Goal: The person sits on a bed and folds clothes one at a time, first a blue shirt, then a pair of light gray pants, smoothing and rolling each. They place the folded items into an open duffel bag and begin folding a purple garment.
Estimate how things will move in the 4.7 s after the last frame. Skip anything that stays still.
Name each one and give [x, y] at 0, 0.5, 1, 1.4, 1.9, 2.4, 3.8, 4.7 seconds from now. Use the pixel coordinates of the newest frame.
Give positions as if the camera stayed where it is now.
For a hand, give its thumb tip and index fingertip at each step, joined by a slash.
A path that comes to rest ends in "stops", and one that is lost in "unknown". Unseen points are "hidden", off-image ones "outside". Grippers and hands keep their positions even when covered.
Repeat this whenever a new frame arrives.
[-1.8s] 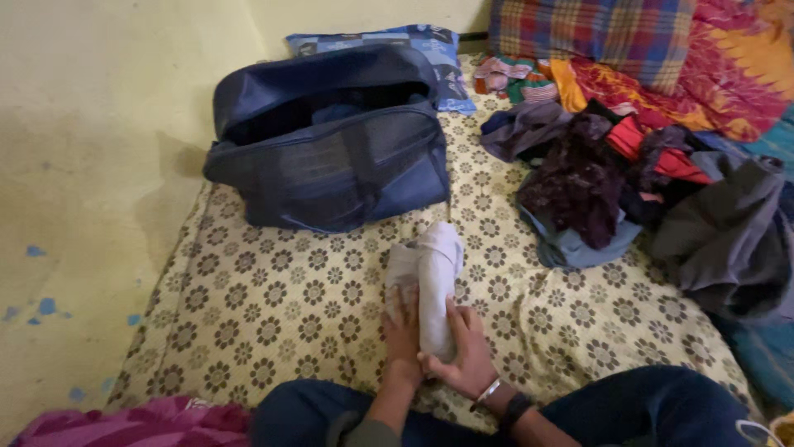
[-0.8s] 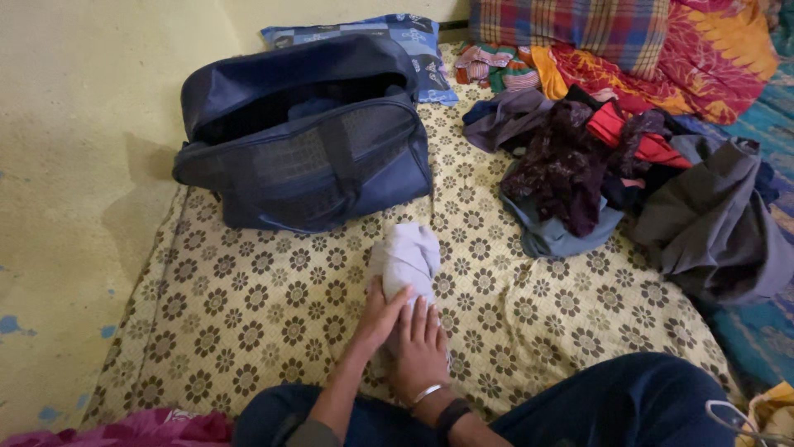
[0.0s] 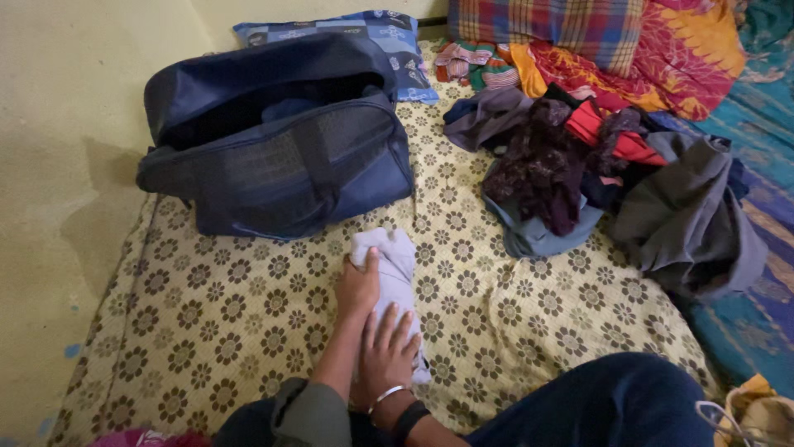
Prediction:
left hand: [373, 252]/[346, 255] [369, 255]/[350, 261] [368, 257]/[350, 263] [370, 256]/[350, 263] [370, 257]/[350, 261] [367, 253]/[340, 258] [357, 260]/[347, 271] [406, 260]/[381, 248]

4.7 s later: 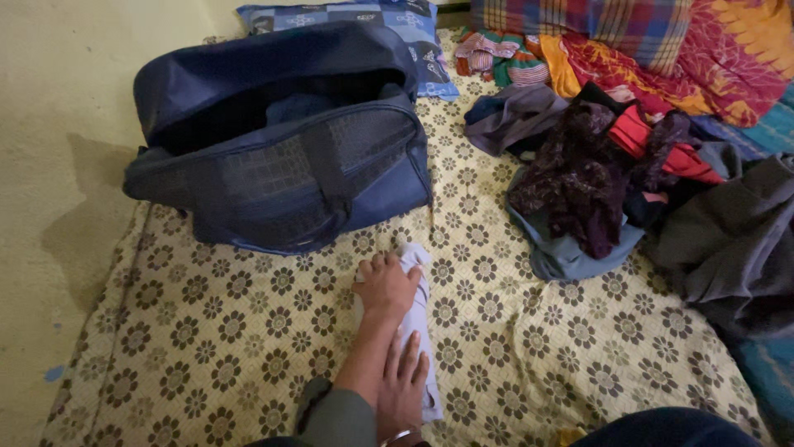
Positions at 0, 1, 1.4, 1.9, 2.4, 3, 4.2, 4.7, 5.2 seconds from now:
light gray pants: [404, 325] [404, 328] [403, 324] [400, 318] [396, 312] [403, 311] [412, 327] [421, 328] [420, 330]
left hand: [418, 270]/[392, 256] [400, 255]/[379, 254] [397, 249]/[355, 254] [395, 266]/[349, 269] [375, 317]/[366, 334] [391, 324]/[389, 328] [412, 376]/[404, 330] [401, 342]/[382, 329] [411, 345]/[373, 317]
right hand: [362, 379]/[389, 331] [362, 376]/[385, 328] [364, 375]/[385, 327] [370, 371]/[384, 323] [359, 372]/[387, 319] [424, 351]/[411, 317] [468, 309]/[471, 309] [466, 316]/[475, 317] [458, 321]/[492, 286]

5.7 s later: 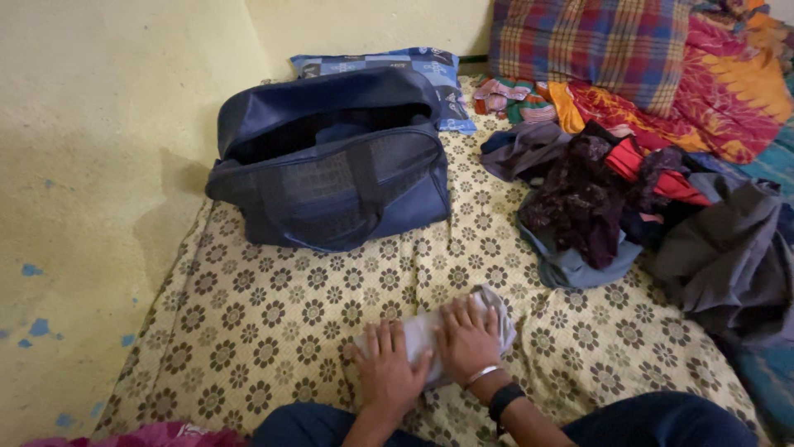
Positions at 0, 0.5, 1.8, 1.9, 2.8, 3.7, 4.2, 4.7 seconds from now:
light gray pants: [432, 339] [427, 343] [429, 344] [429, 340] [429, 345] [432, 340] [427, 339] [415, 317]
left hand: [426, 347]/[393, 322] [396, 335]/[356, 327] [381, 327]/[374, 336] [382, 327]/[369, 331] [384, 327]/[370, 331] [394, 329]/[374, 329] [387, 330]/[371, 336] [373, 306]/[361, 318]
right hand: [435, 329]/[445, 301] [436, 325]/[459, 300] [454, 324]/[499, 319] [455, 324]/[499, 318] [457, 322]/[501, 319] [463, 318]/[497, 310] [463, 318]/[488, 306] [464, 294]/[482, 283]

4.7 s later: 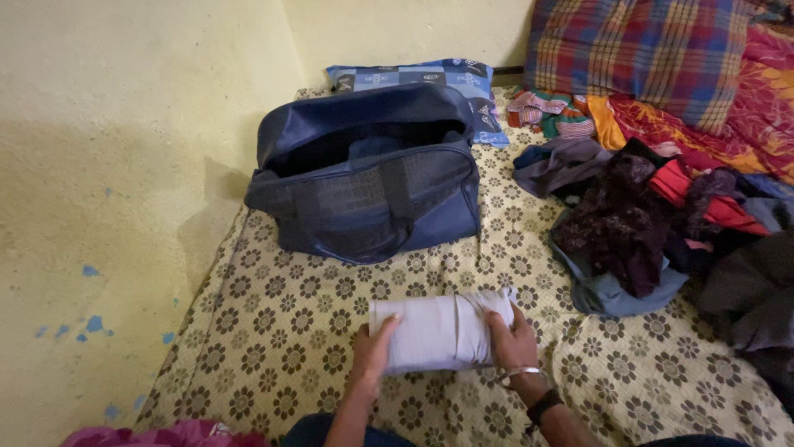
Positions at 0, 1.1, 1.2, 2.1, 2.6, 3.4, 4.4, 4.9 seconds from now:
light gray pants: [439, 332] [418, 270] [416, 262] [380, 170] [359, 126] [336, 185] [328, 180] [327, 180]
left hand: [397, 319]/[385, 329] [375, 257]/[351, 263] [371, 248]/[341, 258] [318, 153]/[331, 160] [292, 112]/[291, 127] [288, 174]/[273, 182] [349, 226]/[332, 177] [348, 216]/[327, 176]
right hand: [490, 312]/[509, 301] [483, 248]/[486, 240] [480, 240]/[483, 231] [445, 142]/[467, 141] [419, 95]/[425, 116] [378, 191]/[393, 171] [353, 211]/[368, 185] [370, 233]/[372, 227]

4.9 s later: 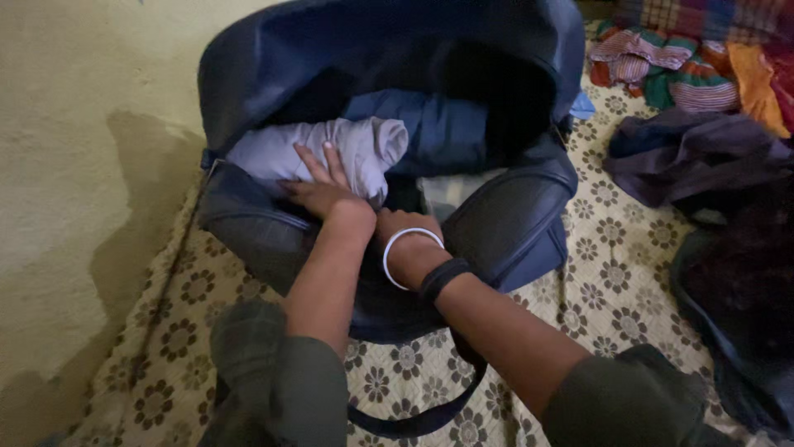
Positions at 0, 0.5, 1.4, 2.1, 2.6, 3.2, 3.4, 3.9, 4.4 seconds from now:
purple patterned garment: [747, 288] [747, 288] [747, 288] [747, 288] outside outside outside outside [438, 371]
navy blue duffel bag: [391, 205] [388, 194] [395, 196] [406, 182] stops
left hand: [351, 203]/[323, 145] [339, 199]/[319, 154] [350, 223]/[319, 191] [592, 336]/[550, 325] [664, 335]/[635, 288] [674, 318]/[671, 304] [657, 326]/[641, 279] [551, 363]/[548, 324] [251, 420]/[238, 379]
right hand: [383, 236]/[386, 225] [386, 197]/[384, 177] [451, 200]/[453, 184] [646, 295]/[648, 294] [709, 314]/[739, 304] [674, 311]/[670, 298] [676, 316]/[664, 303] [608, 382]/[613, 333] [610, 377]/[618, 311]

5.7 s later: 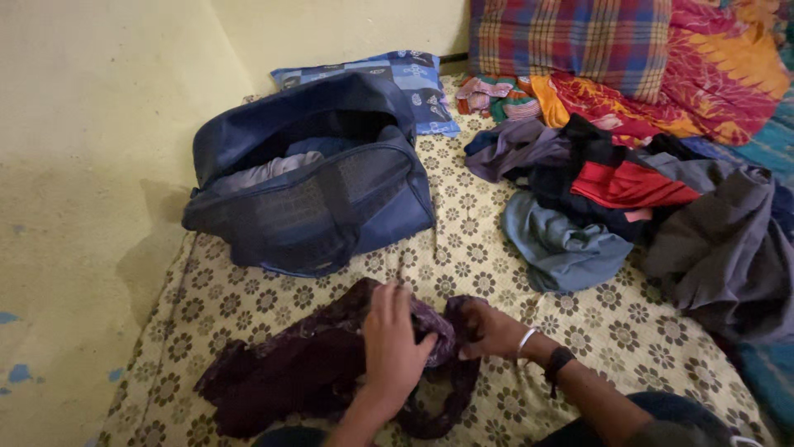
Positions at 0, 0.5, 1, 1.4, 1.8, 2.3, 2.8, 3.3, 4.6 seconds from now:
purple patterned garment: [341, 360] [347, 347] [360, 347] [373, 340] [403, 285] [450, 323] [439, 324] [425, 326] [424, 327]
left hand: [433, 332]/[404, 290] [413, 301]/[427, 316] [453, 373]/[421, 344] [481, 378]/[471, 369] [292, 270]/[304, 262] [301, 333]/[271, 331] [416, 390]/[394, 320] [308, 351]/[307, 355] [344, 335]/[337, 301]
right hand: [459, 357]/[461, 314] [452, 321]/[444, 315] [469, 323]/[485, 296] [488, 290]/[478, 283] [591, 237]/[562, 227] [562, 270]/[575, 278] [536, 313]/[564, 260] [562, 281]/[578, 274] [552, 288]/[578, 283]

